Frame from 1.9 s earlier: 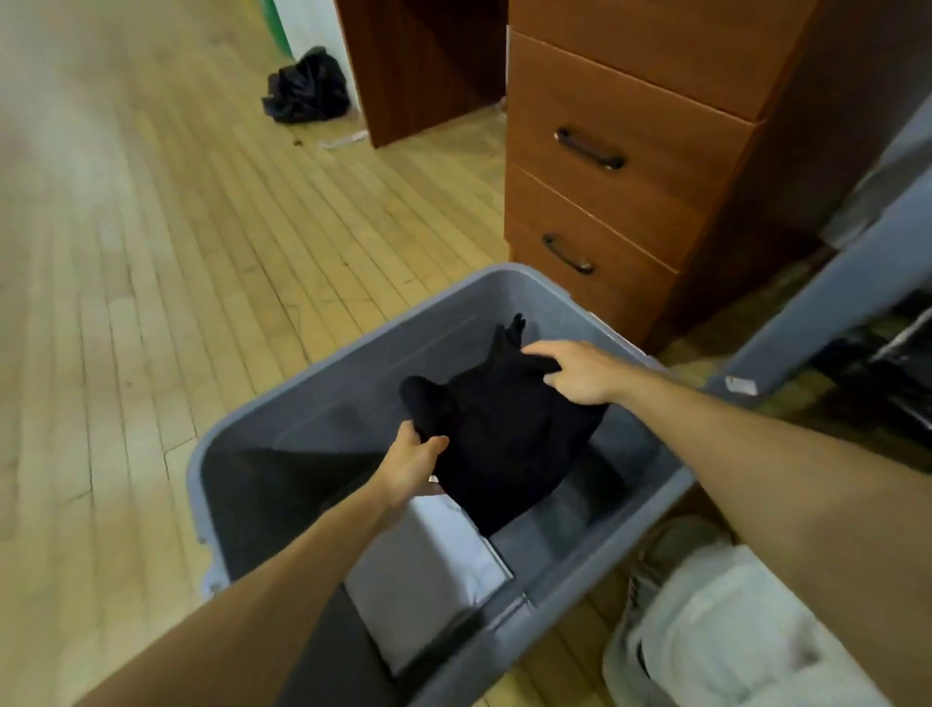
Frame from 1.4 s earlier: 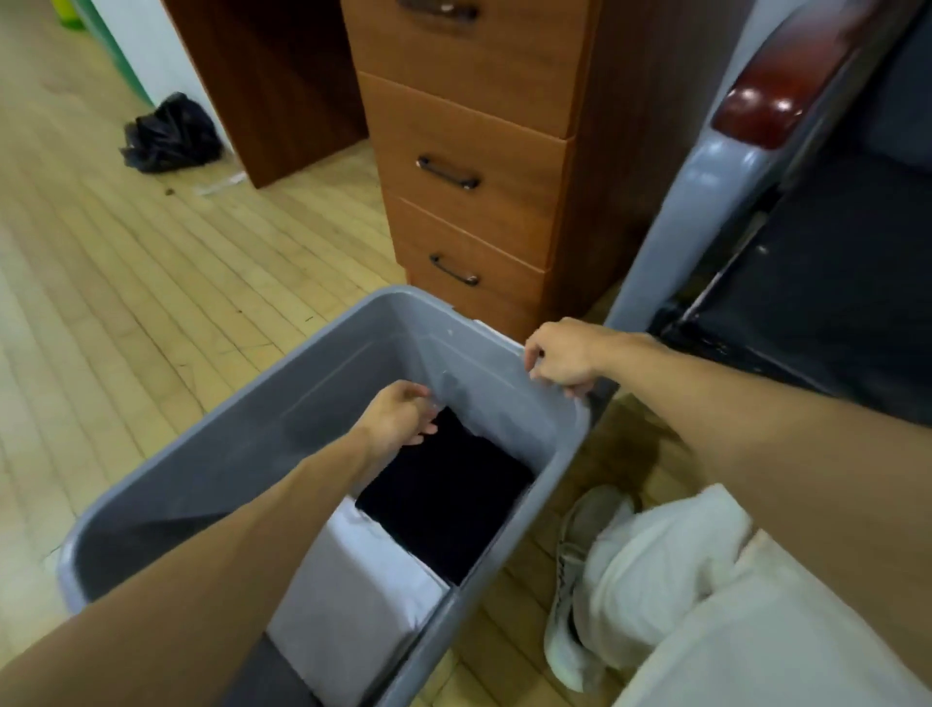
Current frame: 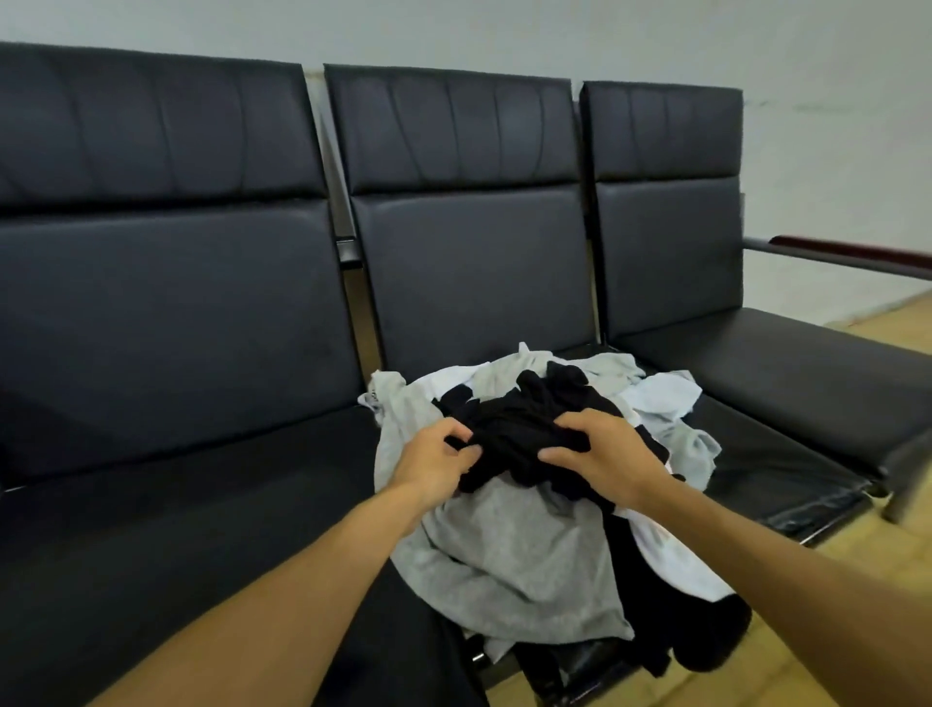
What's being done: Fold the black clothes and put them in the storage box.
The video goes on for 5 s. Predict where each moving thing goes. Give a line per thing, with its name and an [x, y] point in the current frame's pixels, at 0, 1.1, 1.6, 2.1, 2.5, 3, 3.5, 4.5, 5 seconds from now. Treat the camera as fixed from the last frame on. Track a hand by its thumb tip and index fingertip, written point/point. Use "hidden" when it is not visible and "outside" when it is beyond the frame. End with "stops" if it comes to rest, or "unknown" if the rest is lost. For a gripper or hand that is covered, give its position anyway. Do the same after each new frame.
black shirt with white label: [524, 430] [183, 676] outside outside outside outside [187, 683] outside outside
left hand: [479, 443]/[476, 434] [55, 638]/[66, 587] [114, 630]/[119, 638] outside outside outside outside outside outside
right hand: [537, 453]/[547, 437] [193, 539]/[190, 561] [222, 697]/[245, 678] outside [235, 702]/outside [163, 679]/[183, 700] [325, 503]/[340, 475] [328, 524]/[326, 561] [319, 503]/[345, 536]

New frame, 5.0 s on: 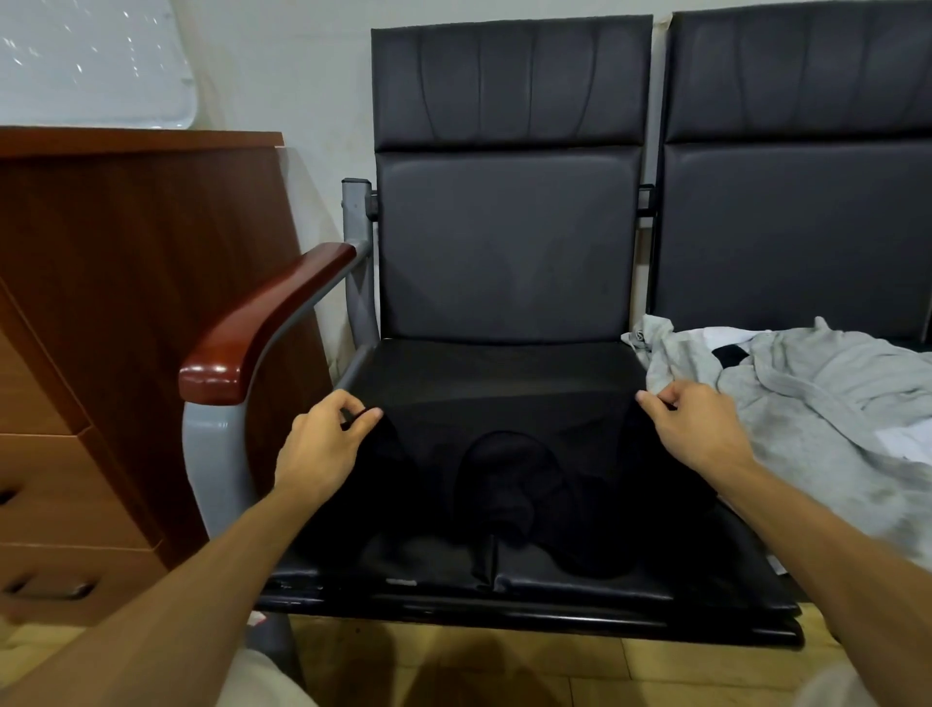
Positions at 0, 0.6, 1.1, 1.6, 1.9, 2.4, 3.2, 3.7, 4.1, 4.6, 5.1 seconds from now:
black shirt with white label: [517, 488] [522, 476] [548, 467] [590, 366] [533, 508] [533, 578] [527, 522] [513, 493] [512, 513] stops
left hand: [375, 406]/[366, 419] [372, 418]/[381, 429] [424, 354]/[430, 375] outside [288, 181]/[295, 214] [298, 330]/[321, 341] [399, 334]/[381, 329] [410, 362]/[403, 341] [447, 436]/[433, 452] [449, 436]/[442, 441] [435, 433]/[425, 407]
right hand: [639, 391]/[659, 421] [637, 398]/[626, 401] [635, 336]/[617, 333] outside [844, 177]/[812, 174] [737, 339]/[780, 365] [625, 328]/[631, 325] [587, 360]/[586, 342] [572, 448]/[581, 445] [570, 452]/[581, 441] [591, 436]/[596, 439]

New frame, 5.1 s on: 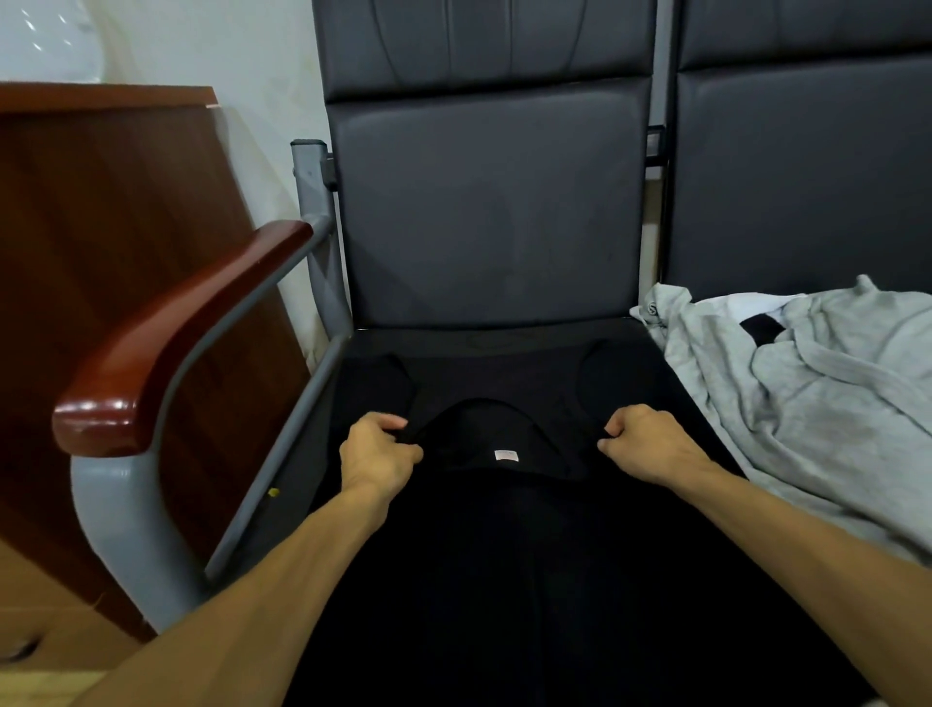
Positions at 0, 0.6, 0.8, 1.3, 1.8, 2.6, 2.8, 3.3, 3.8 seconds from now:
black shirt with white label: [521, 539] [526, 547] [526, 548] [528, 546] [529, 549] [524, 543] [523, 546] [520, 549] [528, 567]
left hand: [417, 449]/[403, 418] [403, 461]/[419, 446] [443, 487]/[433, 457] [476, 495]/[451, 466] [487, 499]/[475, 501] [415, 414]/[416, 424] [411, 423]/[399, 421] [430, 451]/[429, 438] [480, 570]/[473, 553]
right hand: [606, 442]/[611, 444] [599, 457]/[631, 480] [597, 460]/[624, 477] [595, 461]/[619, 470] [593, 461]/[615, 466] [603, 445]/[633, 460] [603, 457]/[628, 470] [602, 464]/[619, 472] [589, 612]/[616, 586]

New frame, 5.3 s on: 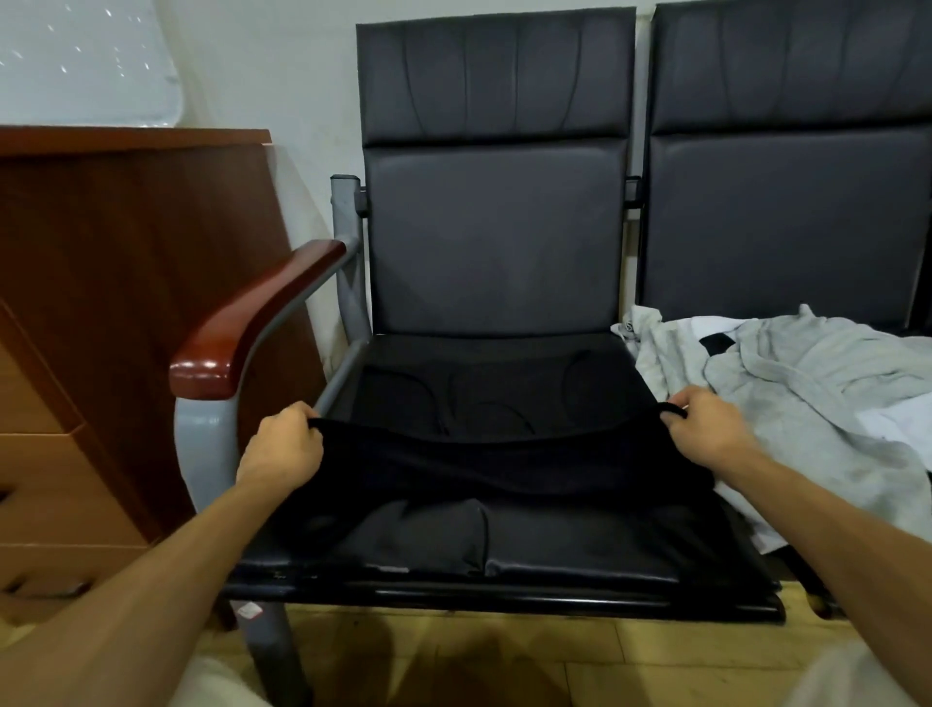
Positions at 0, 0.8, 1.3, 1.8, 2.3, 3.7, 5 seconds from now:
black shirt with white label: [495, 455] [490, 496] [487, 443] [482, 451] [474, 457] [611, 487] [452, 487]
light gray shirt: [765, 437] [765, 437] [765, 437] [765, 437] [765, 437] [748, 431] [679, 424]
left hand: [310, 428]/[317, 423] [294, 394]/[300, 392] [319, 362]/[324, 361] [352, 395]/[336, 367] [345, 448]/[322, 449] [656, 434]/[653, 429] [389, 457]/[351, 450]
right hand: [665, 414]/[669, 412] [683, 405]/[669, 422] [646, 346]/[644, 357] [621, 408]/[608, 376] [517, 486]/[516, 453] [715, 410]/[708, 384] [509, 452]/[552, 470]

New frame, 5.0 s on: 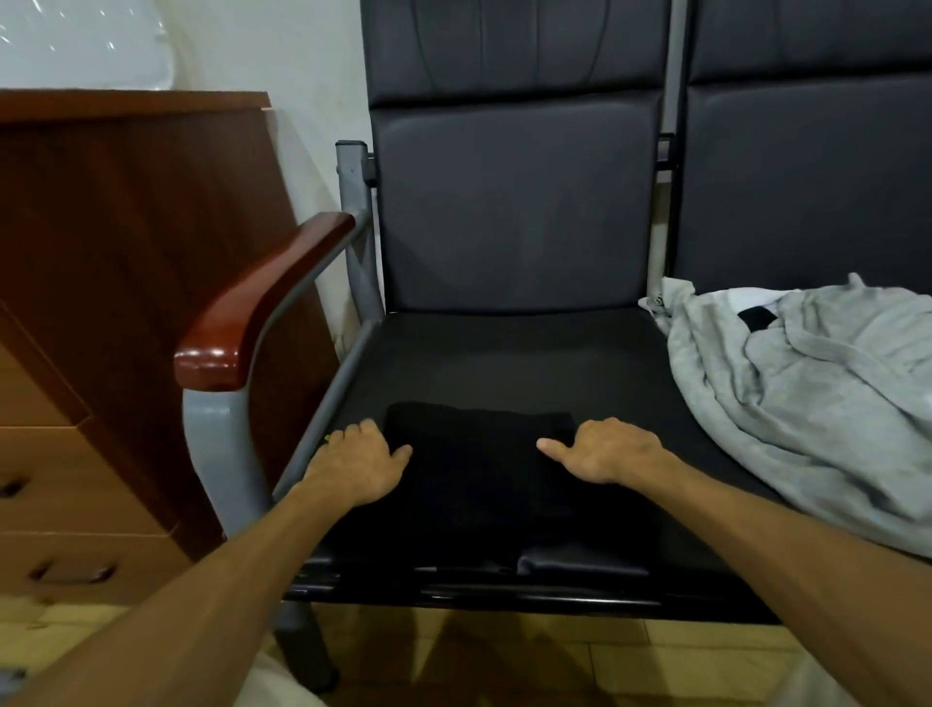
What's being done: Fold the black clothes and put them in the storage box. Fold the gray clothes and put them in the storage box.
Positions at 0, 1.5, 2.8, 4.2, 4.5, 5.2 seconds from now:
black shirt with white label: [481, 481] outside outside hidden hidden hidden
light gray shirt: [779, 423] [779, 423] [779, 423] [906, 389] [674, 366] [548, 431]
left hand: [410, 445]/[370, 437] outside [200, 508]/[231, 515] [764, 361]/[764, 359] [557, 303]/[594, 309] [508, 430]/[525, 426]
right hand: [538, 439]/[582, 457] outside [349, 459]/[365, 476] [861, 262]/[845, 289] [616, 218]/[601, 245] [596, 393]/[584, 389]

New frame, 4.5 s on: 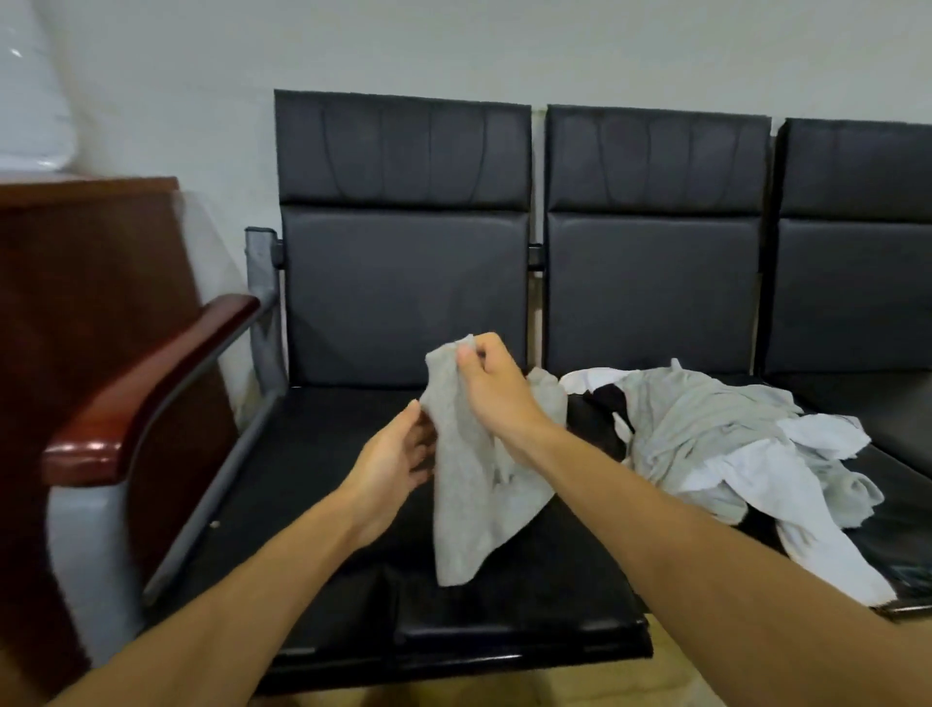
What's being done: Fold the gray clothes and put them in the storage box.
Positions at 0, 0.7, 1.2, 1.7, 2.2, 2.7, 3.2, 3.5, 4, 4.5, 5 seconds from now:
light gray shirt: [478, 466] [417, 513] [396, 500] [397, 508] [387, 514] [399, 508] [483, 500] [457, 512] [458, 507] [419, 466] [427, 488]
left hand: [422, 401]/[453, 405] [390, 507]/[406, 502] [326, 491]/[342, 486] [356, 473]/[368, 483] [351, 451]/[361, 471] [316, 457]/[322, 475] [505, 537]/[494, 500] [455, 466]/[453, 490] [452, 538]/[425, 546] [339, 404]/[358, 405] [421, 520]/[429, 499]
right hand: [465, 337]/[458, 355] [467, 469]/[458, 465] [414, 509]/[436, 512] [465, 447]/[457, 454] [410, 551]/[410, 522] [503, 439]/[484, 446] [495, 420]/[485, 443] [493, 457]/[491, 447] [472, 408]/[468, 428] [489, 359]/[484, 370] [474, 470]/[491, 462]

